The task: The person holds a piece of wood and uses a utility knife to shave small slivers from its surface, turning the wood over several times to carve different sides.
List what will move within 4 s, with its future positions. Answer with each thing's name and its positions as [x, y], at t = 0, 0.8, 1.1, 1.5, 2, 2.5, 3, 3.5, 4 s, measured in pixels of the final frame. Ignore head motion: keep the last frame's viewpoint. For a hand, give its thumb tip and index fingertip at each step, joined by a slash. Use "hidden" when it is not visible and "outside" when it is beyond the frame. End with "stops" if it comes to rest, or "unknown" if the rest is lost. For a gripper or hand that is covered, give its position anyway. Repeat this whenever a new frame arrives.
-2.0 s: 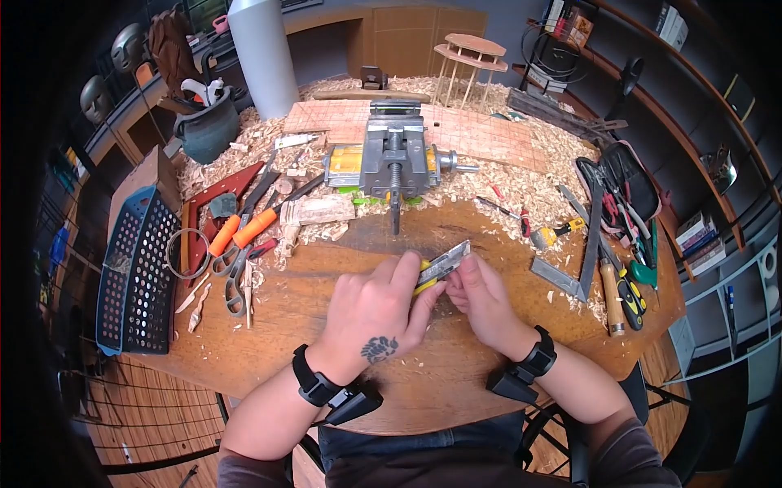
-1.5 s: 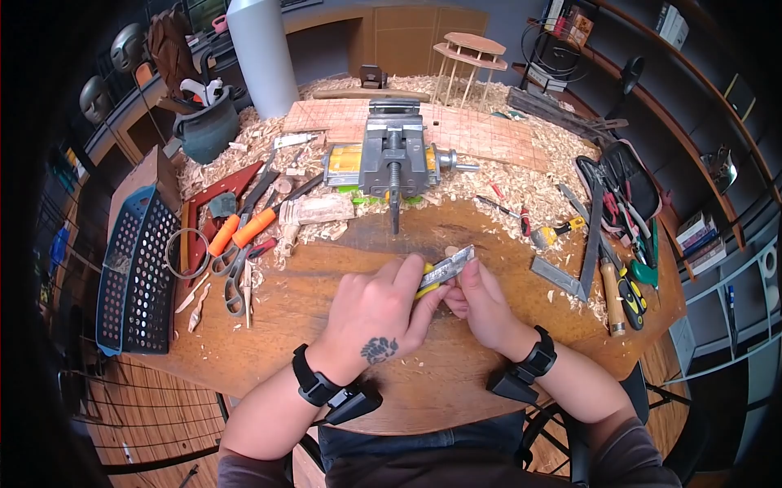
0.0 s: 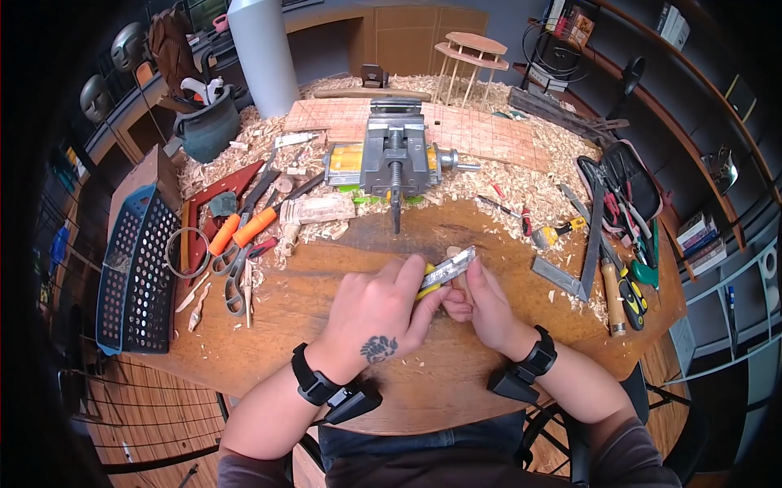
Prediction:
yellow and black utility knife: [426, 282] [427, 282] [425, 280] [426, 279] [397, 255] [420, 273] stops
small tapered wooden stick: [463, 278] [462, 277] [462, 270] [463, 271] [462, 265] stops
left hand: [435, 294]/[417, 276] [437, 295]/[417, 276] [438, 292]/[417, 274] [438, 292]/[417, 275] [415, 263]/[390, 249] [433, 285]/[414, 262] stops
right hand: [471, 253]/[445, 282] [474, 249]/[444, 282] [467, 255]/[437, 263] [467, 259]/[441, 267] [466, 249]/[445, 275] [462, 253]/[435, 261] [458, 258]/[445, 264] stops

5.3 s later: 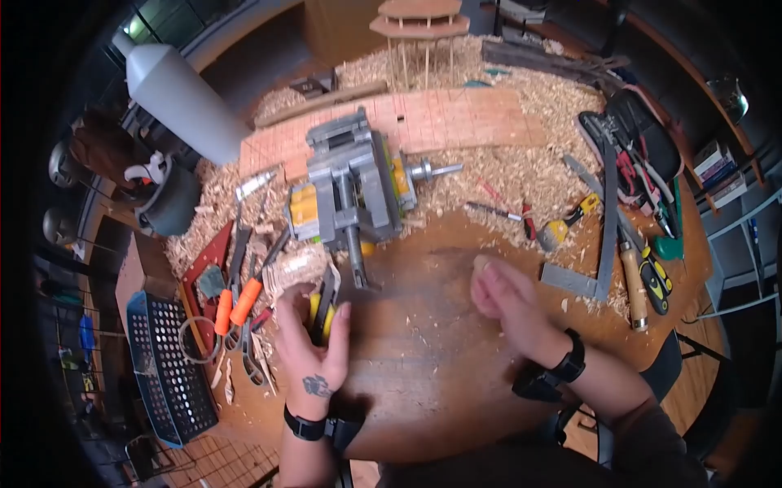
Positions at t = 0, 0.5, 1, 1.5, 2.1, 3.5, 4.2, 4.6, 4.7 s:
yellow and black utility knife: [323, 312] [282, 304] [285, 314] [272, 341] [360, 353] [417, 321] stops
small tapered wooden stick: [487, 278] [502, 254] [502, 242] [502, 253] [473, 320] [486, 284] [484, 280] stops
left hand: [339, 306]/[308, 287] [290, 303]/[259, 279] [289, 316]/[260, 283] [277, 341]/[236, 309] [367, 354]/[364, 335] [449, 325]/[440, 313] [456, 324]/[451, 313] stops
right hand: [483, 264]/[474, 293] [504, 254]/[485, 241] [497, 251]/[490, 226] [497, 267]/[490, 239] [469, 332]/[467, 300] [481, 268]/[457, 250] [472, 272]/[457, 259] [461, 287]/[451, 265] [464, 284]/[451, 263]

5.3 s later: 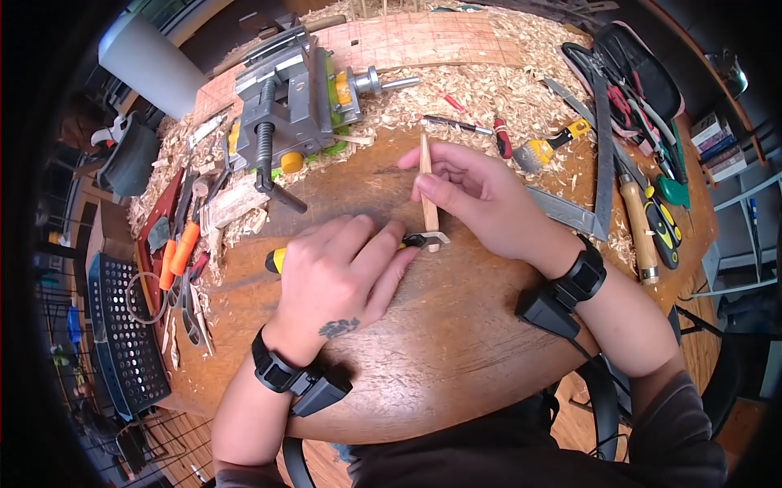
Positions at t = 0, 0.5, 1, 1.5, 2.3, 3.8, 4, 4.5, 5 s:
yellow and black utility knife: [360, 248] [359, 250] [360, 255] [358, 268] [362, 266] [360, 264] [362, 260] [359, 258] [362, 272]
left hand: [404, 253]/[394, 234] [403, 252]/[395, 235] [400, 257]/[398, 236] [404, 271]/[403, 249] [405, 266]/[409, 242] [406, 260]/[402, 237] [404, 252]/[400, 229] [403, 252]/[399, 230] [408, 265]/[405, 243]

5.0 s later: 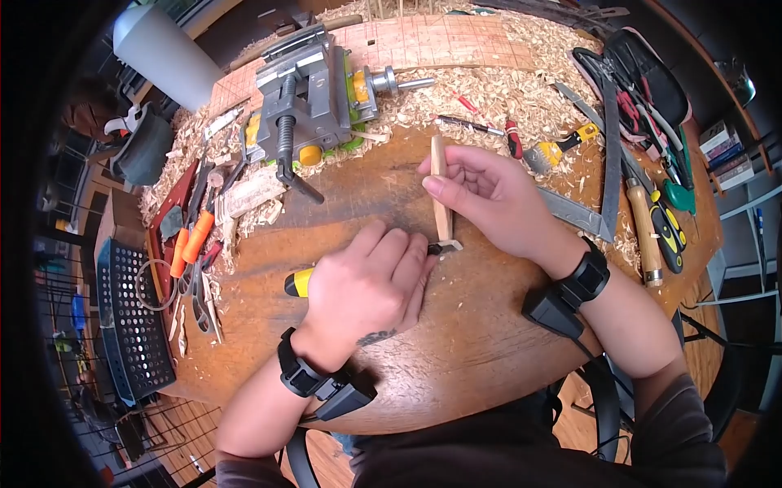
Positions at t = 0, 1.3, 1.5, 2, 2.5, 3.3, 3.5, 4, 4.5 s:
yellow and black utility knife: [375, 264] [373, 249] [378, 267] [366, 240] [374, 261] [372, 238] [375, 241] [376, 238] [377, 260]
left hand: [420, 258]/[418, 237] [418, 245]/[413, 225] [422, 262]/[421, 242] [404, 231]/[406, 209] [420, 257]/[418, 237] [409, 234]/[409, 213] [414, 235]/[413, 214] [412, 235]/[415, 211] [421, 257]/[423, 237]
right hand: [427, 189]/[415, 173] [428, 190]/[418, 175] [428, 191]/[419, 174] [431, 184]/[423, 182] [432, 179]/[425, 179] [437, 178]/[427, 187] [442, 175]/[430, 194] [439, 173]/[431, 195] [446, 167]/[435, 196]

